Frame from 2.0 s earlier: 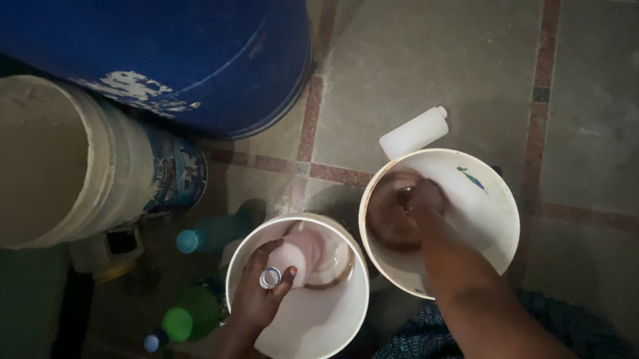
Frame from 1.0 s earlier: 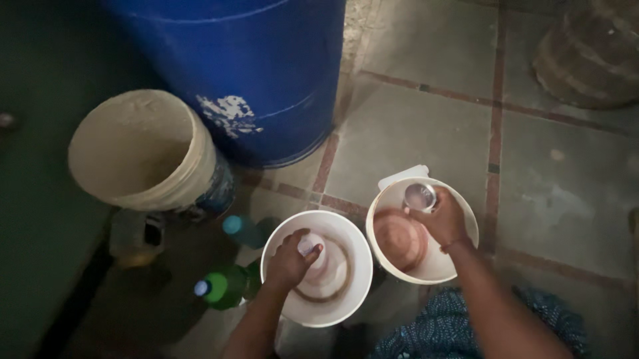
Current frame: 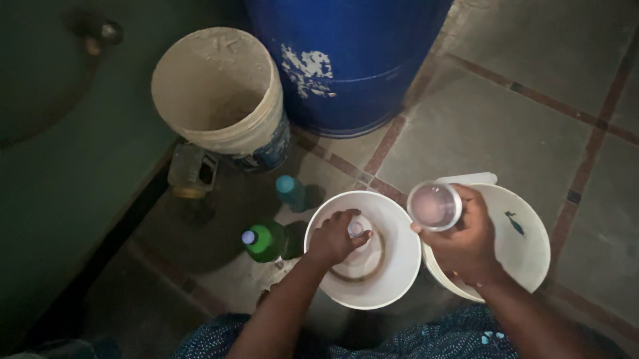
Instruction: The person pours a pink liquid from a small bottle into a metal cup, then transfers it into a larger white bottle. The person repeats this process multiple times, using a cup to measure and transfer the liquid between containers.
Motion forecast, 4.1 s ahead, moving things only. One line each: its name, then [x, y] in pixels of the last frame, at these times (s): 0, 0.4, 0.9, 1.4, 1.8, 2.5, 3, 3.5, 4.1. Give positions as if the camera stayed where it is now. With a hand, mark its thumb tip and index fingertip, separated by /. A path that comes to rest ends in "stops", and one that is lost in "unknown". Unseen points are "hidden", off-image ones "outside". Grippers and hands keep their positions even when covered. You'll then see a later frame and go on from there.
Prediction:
small steel cup: [434, 206] [403, 214] [391, 219] stops
right hand: [417, 227]/[445, 188] [395, 236]/[413, 197] [385, 238]/[395, 199] [389, 240]/[394, 201] [391, 241]/[393, 201] [391, 241]/[392, 200] [391, 240]/[392, 200] [389, 244]/[389, 200] [386, 244]/[386, 200]

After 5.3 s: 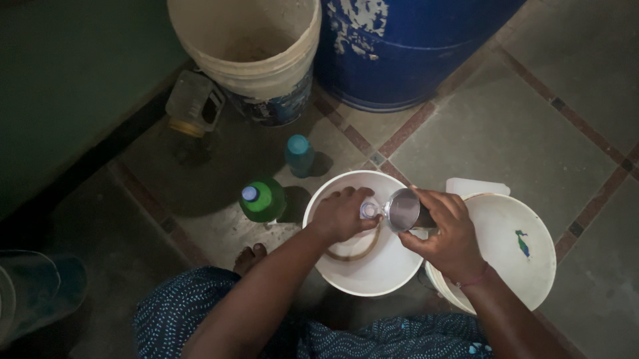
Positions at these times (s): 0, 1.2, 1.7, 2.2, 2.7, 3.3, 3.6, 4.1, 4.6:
small steel cup: [406, 210] [404, 213] [402, 213] [400, 212] [396, 212] [441, 196] [475, 210] [454, 229] [430, 232]
left hand: [379, 223]/[368, 193] [378, 226]/[369, 194] [376, 227]/[370, 194] [376, 226]/[370, 193] [376, 228]/[371, 194] [375, 223]/[367, 192] [370, 217]/[364, 190] [368, 216]/[365, 191] [362, 216]/[360, 190]
right hand: [401, 234]/[413, 188] [400, 235]/[409, 189] [400, 234]/[405, 190] [401, 232]/[400, 193] [398, 232]/[392, 195] [429, 218]/[454, 179] [468, 227]/[478, 205] [446, 229]/[453, 235] [434, 235]/[438, 237]

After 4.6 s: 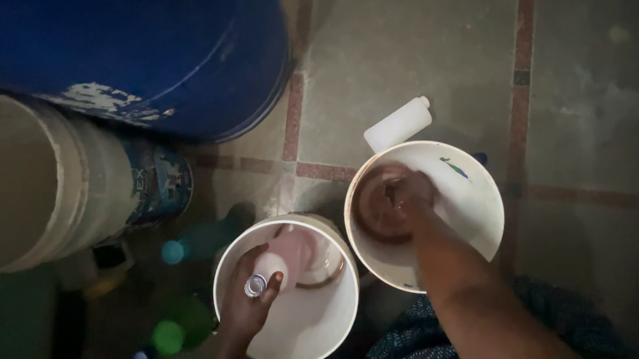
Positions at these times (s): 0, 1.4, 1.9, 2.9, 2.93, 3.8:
small steel cup: [395, 190] [426, 189] [355, 268] [283, 289] [283, 289] [280, 297]
clear plastic bottle with pink liquid: [280, 264] [282, 280] stops
left hand: [280, 275]/[265, 246] [287, 279]/[267, 250] [296, 286]/[273, 251] stops
right hand: [400, 192]/[407, 189] [405, 211]/[433, 182] [337, 310]/[366, 237] [296, 315]/[279, 260] [297, 314]/[278, 260] [301, 319]/[268, 270]

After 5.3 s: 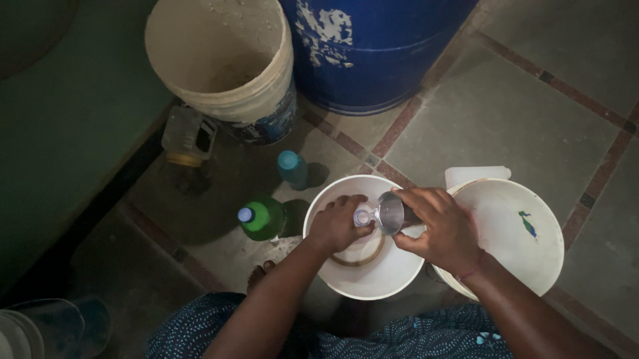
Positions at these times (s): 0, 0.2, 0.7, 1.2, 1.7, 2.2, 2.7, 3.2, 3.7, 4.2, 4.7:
small steel cup: [395, 213] [394, 214] [393, 214] [390, 215] [388, 216] [385, 217] [386, 219] [384, 223] [377, 225] [436, 204] [477, 238]
left hand: [372, 229]/[362, 197] [372, 231]/[362, 197] [372, 231]/[363, 197] [371, 231]/[363, 197] [371, 232]/[362, 197] [371, 234]/[362, 199] [369, 238]/[362, 201] [370, 239]/[361, 201] [371, 240]/[362, 201] [371, 247]/[360, 200] [434, 244]/[427, 207]
right hand: [397, 233]/[395, 190] [397, 234]/[394, 191] [396, 233]/[392, 190] [394, 236]/[390, 194] [393, 233]/[385, 194] [391, 235]/[382, 195] [391, 241]/[388, 197] [387, 244]/[377, 206] [385, 241]/[367, 210] [427, 225]/[430, 188] [459, 241]/[473, 229]

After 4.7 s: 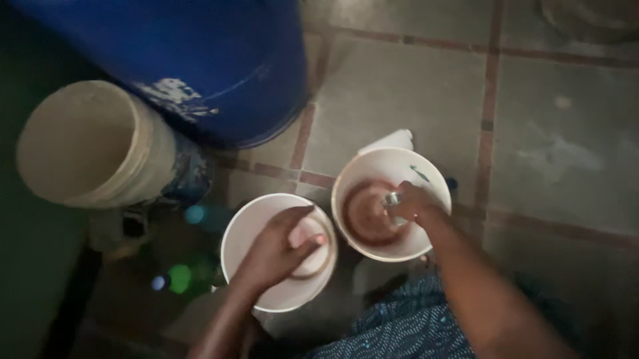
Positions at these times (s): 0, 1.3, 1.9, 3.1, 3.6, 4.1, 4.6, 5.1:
small steel cup: [393, 204] [377, 207] stops
blue bottle cap: hidden [440, 210] [456, 201] [300, 216] [269, 245] [265, 254] stops
left hand: [321, 241]/[309, 209] [432, 193]/[426, 184] [467, 204]/[454, 194] [277, 242]/[266, 222] [297, 261]/[270, 222] stops
right hand: [388, 212]/[398, 195] [441, 216]/[444, 204] [448, 204]/[450, 201] [304, 230]/[301, 204] [280, 252]/[259, 244] [280, 254]/[260, 254] [277, 258]/[264, 253] [266, 266]/[282, 245]

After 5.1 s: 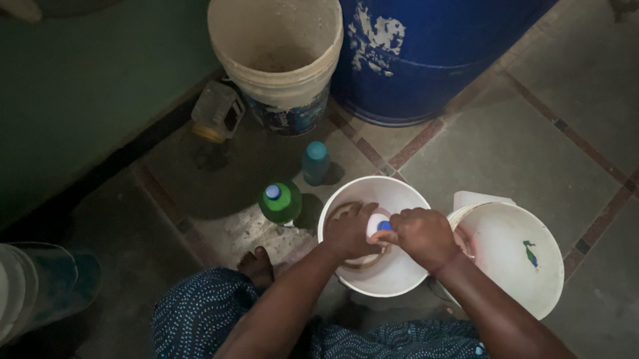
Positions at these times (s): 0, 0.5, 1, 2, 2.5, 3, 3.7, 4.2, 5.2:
clear plastic bottle with pink liquid: [376, 228] [377, 228] [374, 226] [376, 226] [374, 226] [378, 227] [380, 228] [441, 229] [218, 219]
blue bottle cap: [384, 227] [385, 227] [385, 225] [387, 225] [386, 224] [388, 225] [391, 226] [478, 207] [199, 117]
left hand: [383, 251]/[374, 203] [382, 251]/[374, 203] [380, 249]/[371, 200] [382, 247]/[374, 202] [381, 247]/[373, 201] [384, 245]/[376, 201] [385, 248]/[382, 201] [441, 269]/[434, 166] [261, 234]/[196, 128]
right hand: [376, 237]/[397, 229] [385, 239]/[391, 226] [397, 241]/[384, 218] [390, 240]/[390, 223] [379, 235]/[395, 226] [382, 219]/[398, 220] [377, 226]/[387, 213] [453, 196]/[472, 196] [149, 131]/[194, 112]

